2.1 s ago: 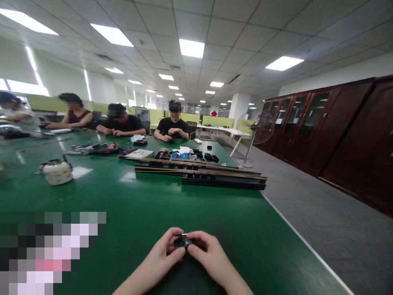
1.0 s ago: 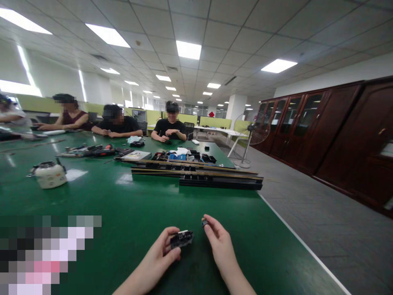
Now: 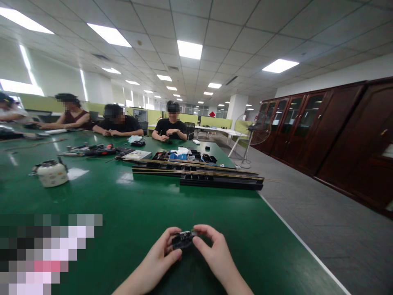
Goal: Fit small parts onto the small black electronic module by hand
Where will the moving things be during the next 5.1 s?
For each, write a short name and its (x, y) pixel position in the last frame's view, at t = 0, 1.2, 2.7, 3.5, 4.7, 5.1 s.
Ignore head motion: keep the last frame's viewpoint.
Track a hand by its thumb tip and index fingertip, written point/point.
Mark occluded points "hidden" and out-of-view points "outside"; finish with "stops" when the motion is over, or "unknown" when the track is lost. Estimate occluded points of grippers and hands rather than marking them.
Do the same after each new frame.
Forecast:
small gray metallic part: (194, 234) (186, 240) (186, 237) (187, 236) (185, 239) (185, 239)
right hand: (194, 237)/(193, 228) (190, 249)/(188, 228) (190, 241)/(189, 228) (192, 238)/(193, 224) (190, 241)/(190, 229) (190, 242)/(190, 230)

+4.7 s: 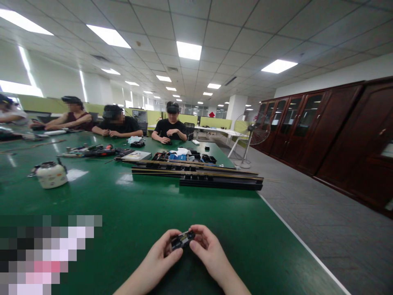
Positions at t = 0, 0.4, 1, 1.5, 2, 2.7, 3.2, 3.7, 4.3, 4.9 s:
small gray metallic part: (184, 239) (184, 240) (185, 239) (185, 241) (186, 242) (205, 222) (211, 219) (190, 237) (186, 243) (186, 244)
right hand: (190, 242)/(190, 229) (189, 242)/(189, 230) (189, 241)/(189, 230) (187, 247)/(184, 235) (188, 247)/(184, 238) (205, 224)/(204, 217) (211, 222)/(210, 213) (190, 242)/(187, 233) (189, 249)/(183, 242) (190, 250)/(183, 243)

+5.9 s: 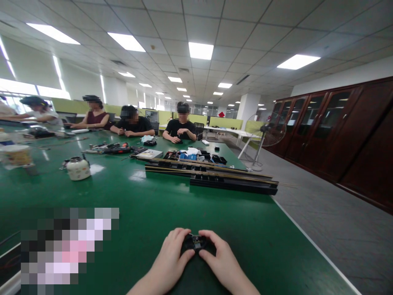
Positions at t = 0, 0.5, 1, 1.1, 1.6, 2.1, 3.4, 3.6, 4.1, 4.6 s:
small gray metallic part: (197, 244) (196, 243) (197, 239) (197, 238) (197, 243) (197, 241) (221, 224) (205, 237) (198, 244) (196, 240)
right hand: (204, 253)/(198, 233) (203, 252)/(199, 232) (201, 252)/(199, 231) (201, 252)/(199, 231) (201, 251)/(197, 235) (199, 249)/(195, 239) (220, 229)/(220, 221) (205, 241)/(203, 233) (200, 253)/(194, 244) (203, 244)/(200, 230)

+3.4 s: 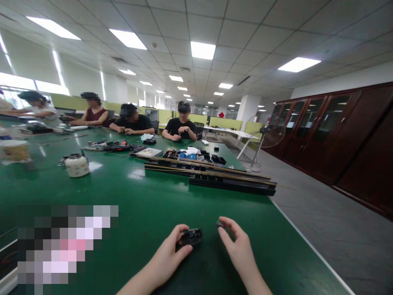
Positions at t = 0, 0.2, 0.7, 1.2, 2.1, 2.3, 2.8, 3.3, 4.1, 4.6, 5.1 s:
small gray metallic part: (220, 224) (204, 236) (197, 243) (195, 239) (195, 239) (196, 242) (196, 244) (198, 240) (222, 223) (204, 237) (198, 243)
right hand: (219, 228)/(219, 220) (204, 240)/(202, 232) (199, 252)/(193, 243) (202, 243)/(200, 229) (200, 245)/(197, 233) (198, 248)/(195, 239) (198, 250)/(195, 241) (200, 244)/(197, 237) (222, 226)/(220, 216) (205, 239)/(203, 232) (199, 251)/(195, 242)

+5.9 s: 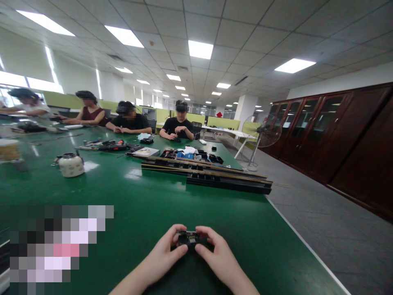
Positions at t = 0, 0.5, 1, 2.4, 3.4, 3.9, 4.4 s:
small gray metallic part: (192, 238) (192, 239) (191, 239) (192, 239) (200, 233) (215, 220) (207, 229)
right hand: (197, 247)/(194, 229) (197, 246)/(195, 232) (197, 245)/(194, 233) (195, 247)/(191, 236) (202, 235)/(199, 228) (216, 222)/(216, 213) (207, 229)/(207, 225)

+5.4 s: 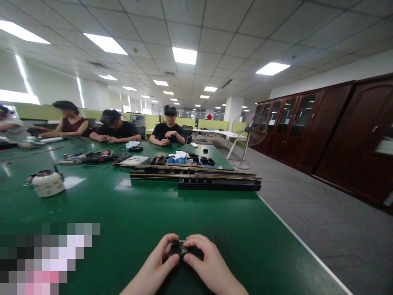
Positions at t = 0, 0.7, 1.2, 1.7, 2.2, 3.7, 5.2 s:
small gray metallic part: (184, 250) (183, 246) (183, 246) (182, 248) (183, 248) (211, 219) (183, 248)
right hand: (187, 257)/(182, 248) (185, 253)/(185, 236) (186, 252)/(185, 237) (185, 257)/(182, 242) (184, 257)/(181, 247) (211, 222)/(211, 213) (188, 259)/(182, 243)

